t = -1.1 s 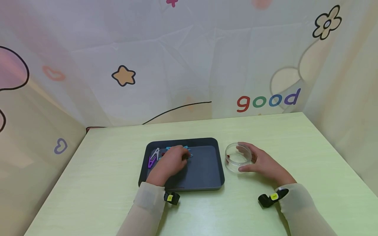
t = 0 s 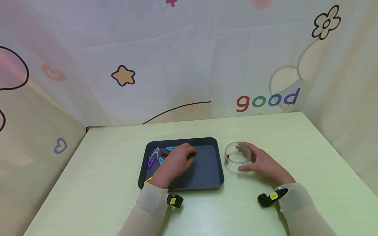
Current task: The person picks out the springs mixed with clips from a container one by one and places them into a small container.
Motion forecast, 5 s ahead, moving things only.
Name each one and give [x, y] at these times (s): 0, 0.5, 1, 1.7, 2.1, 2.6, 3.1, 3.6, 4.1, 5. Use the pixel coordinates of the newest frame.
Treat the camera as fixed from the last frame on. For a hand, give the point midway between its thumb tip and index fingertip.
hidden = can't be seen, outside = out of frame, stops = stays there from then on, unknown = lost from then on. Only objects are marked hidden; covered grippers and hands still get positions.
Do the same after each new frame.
dark green spring: [191, 155] [194, 155] [197, 155] [199, 155] [202, 155] [205, 154] [208, 153] [211, 153] [215, 153] [222, 153]
left hand: [197, 153] [200, 153] [202, 153] [205, 153] [208, 154] [211, 152] [213, 151] [216, 150] [220, 151] [227, 151]

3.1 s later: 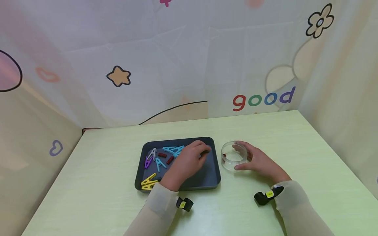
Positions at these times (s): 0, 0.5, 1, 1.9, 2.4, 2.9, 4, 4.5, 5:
dark green spring: [204, 153] [207, 153] [211, 152] [218, 152] [222, 151] [226, 152] [229, 154] [233, 168] [233, 168]
left hand: [210, 150] [213, 150] [217, 150] [224, 150] [227, 149] [231, 149] [232, 151] [230, 151] [228, 151]

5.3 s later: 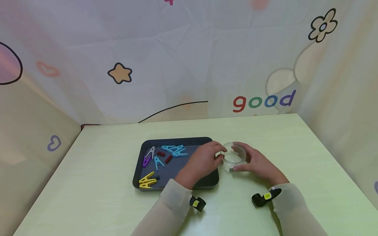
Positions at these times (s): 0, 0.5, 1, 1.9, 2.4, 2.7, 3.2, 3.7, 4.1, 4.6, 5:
left hand: [224, 152] [220, 151] [216, 151] [206, 151] [198, 148] [193, 146] [187, 144] [183, 145] [181, 145] [179, 148] [178, 150]

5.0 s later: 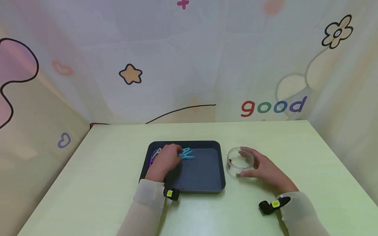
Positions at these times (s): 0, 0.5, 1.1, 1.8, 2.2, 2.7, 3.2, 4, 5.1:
dark red spring: hidden hidden hidden hidden hidden hidden hidden [185, 147] [194, 147]
left hand: [185, 152] [184, 154] [180, 157] [180, 157] [181, 156] [182, 153] [184, 151] [190, 147] [200, 145]

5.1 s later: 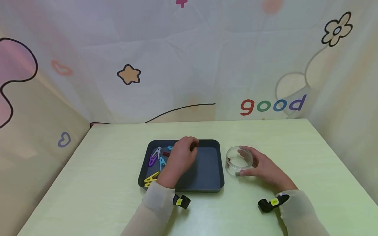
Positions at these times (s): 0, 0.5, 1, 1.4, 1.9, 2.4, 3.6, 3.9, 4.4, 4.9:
dark red spring: [193, 146] [198, 145] [205, 145] [210, 146] [216, 149] [222, 151] [228, 155] [229, 155] [230, 156] [235, 172]
left hand: [199, 144] [204, 143] [211, 142] [217, 145] [223, 147] [228, 149] [234, 152] stops

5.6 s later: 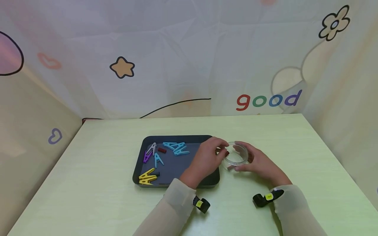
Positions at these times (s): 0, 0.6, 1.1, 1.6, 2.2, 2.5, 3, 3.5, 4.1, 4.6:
left hand: [227, 146] [225, 146] [218, 145] [201, 143] [185, 140] [182, 138] [179, 138] [176, 139] [173, 142] [171, 145]

